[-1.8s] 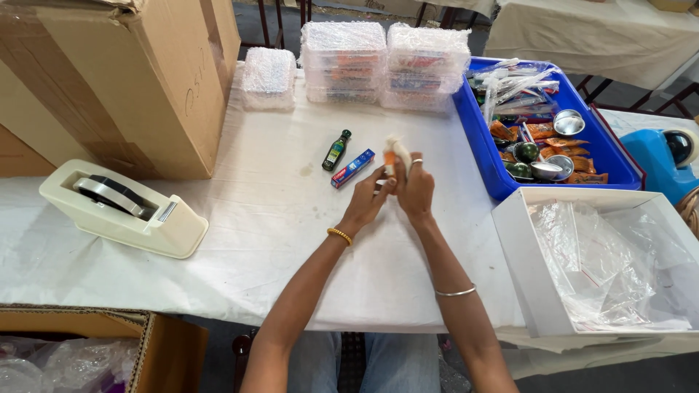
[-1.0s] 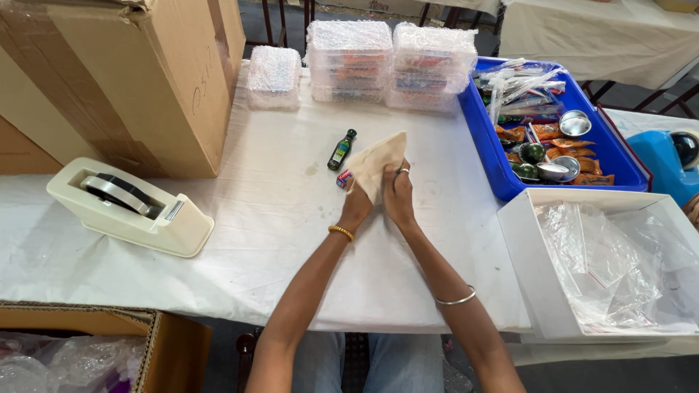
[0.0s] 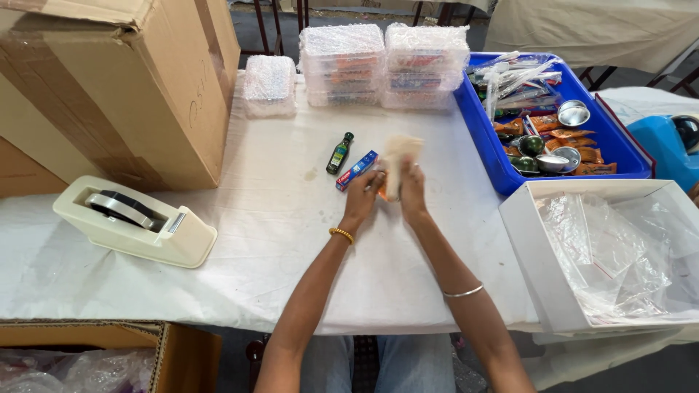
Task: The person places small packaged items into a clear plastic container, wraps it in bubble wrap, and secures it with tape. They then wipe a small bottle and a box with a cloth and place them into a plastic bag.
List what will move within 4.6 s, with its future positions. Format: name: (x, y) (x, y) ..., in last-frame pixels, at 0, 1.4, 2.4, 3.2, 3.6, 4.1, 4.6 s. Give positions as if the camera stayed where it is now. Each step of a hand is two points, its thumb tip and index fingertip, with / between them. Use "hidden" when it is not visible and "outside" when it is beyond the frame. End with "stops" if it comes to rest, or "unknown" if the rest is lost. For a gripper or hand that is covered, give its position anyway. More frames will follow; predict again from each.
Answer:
orange sachet: (383, 186) (382, 181) (416, 169) (408, 172) (404, 173) (369, 163) (372, 170)
beige cloth: (400, 159) (398, 163) (434, 160) (400, 154) (421, 149) (413, 151) (465, 146)
left hand: (384, 178)/(387, 177) (378, 171)/(382, 170) (403, 187)/(404, 202) (393, 179)/(394, 203) (402, 183)/(396, 177) (369, 165)/(369, 163) (372, 169)/(368, 170)
right hand: (409, 159)/(395, 161) (394, 160)/(391, 155) (431, 159)/(407, 169) (398, 157)/(384, 160) (419, 153)/(411, 174) (407, 151)/(423, 143) (482, 128)/(510, 109)

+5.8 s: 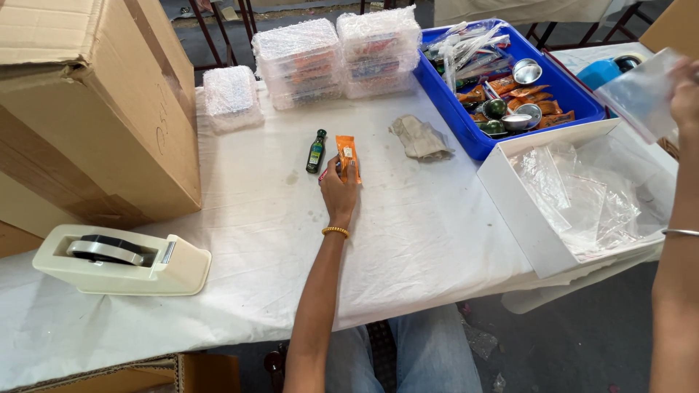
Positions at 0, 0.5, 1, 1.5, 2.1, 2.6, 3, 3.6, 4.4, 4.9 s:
orange sachet: (347, 157) (347, 159) (354, 163) (364, 166) (368, 154) stops
clear zip bag: (644, 95) (608, 197) (669, 69) (410, 99) (368, 138) (373, 146) (373, 126) (363, 134) (353, 130) (390, 144)
left hand: (352, 163)/(341, 158) (355, 165)/(344, 159) (356, 168)/(342, 159) (371, 161)/(356, 147) (343, 153)/(341, 161) (340, 151)/(336, 154) (369, 163)/(367, 156) (358, 157)/(354, 162) (376, 164)/(369, 171) (400, 182)/(389, 186)
right hand: (688, 68)/(679, 86) (607, 176)/(645, 154) (652, 86)/(659, 88) (440, 82)/(446, 89) (395, 133)/(394, 142) (392, 136)/(403, 131) (367, 157)/(377, 142) (390, 142)/(404, 135) (377, 152)/(370, 140) (391, 145)/(380, 127)

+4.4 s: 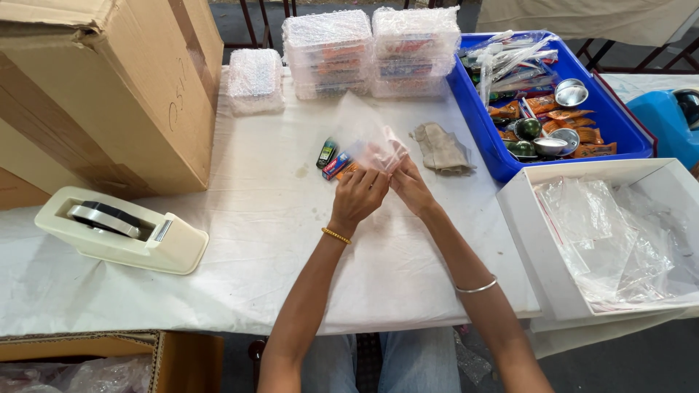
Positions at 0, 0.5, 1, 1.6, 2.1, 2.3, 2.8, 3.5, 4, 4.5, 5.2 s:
clear zip bag: (367, 133) (404, 154) (379, 174) (365, 179) (375, 183) (352, 169) (297, 158) (298, 159) (301, 162) (337, 154) (359, 145)
blue toothpaste box: (339, 164) (339, 164) (339, 164) (339, 164) (339, 164) (339, 164) (339, 164) (382, 151) (372, 170) (362, 169) (353, 158)
left hand: (385, 173)/(377, 180) (409, 197)/(397, 199) (353, 167)/(368, 148) (305, 155)/(345, 133) (357, 188)/(384, 149) (344, 169)/(365, 145) (283, 153)/(289, 138) (281, 155)/(291, 139) (277, 159)/(294, 142) (322, 154)/(340, 147) (369, 162)/(365, 148)
right hand: (390, 160)/(385, 146) (406, 155)/(397, 133) (367, 173)/(375, 144) (345, 199)/(357, 154) (357, 179)/(394, 156) (368, 185)/(368, 164) (380, 169)/(377, 146) (402, 163)/(408, 154) (404, 161)/(400, 166) (389, 171)/(387, 170) (379, 189)/(381, 179)

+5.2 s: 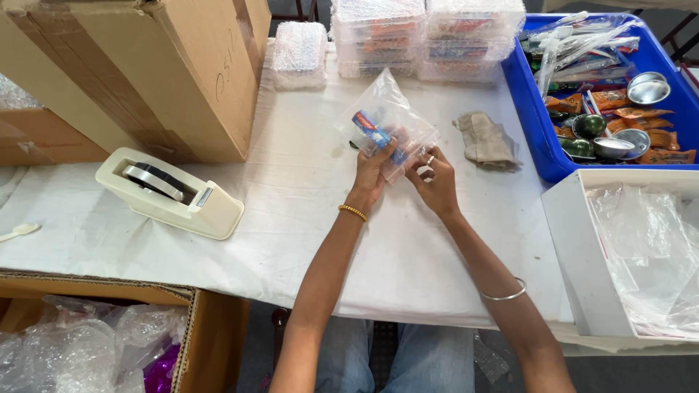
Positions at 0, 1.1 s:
clear zip bag: (387, 124) (328, 131)
blue toothpaste box: (378, 136) (324, 144)
left hand: (395, 142)/(394, 128) (330, 134)/(331, 124)
right hand: (404, 172)/(407, 162) (362, 153)/(366, 129)

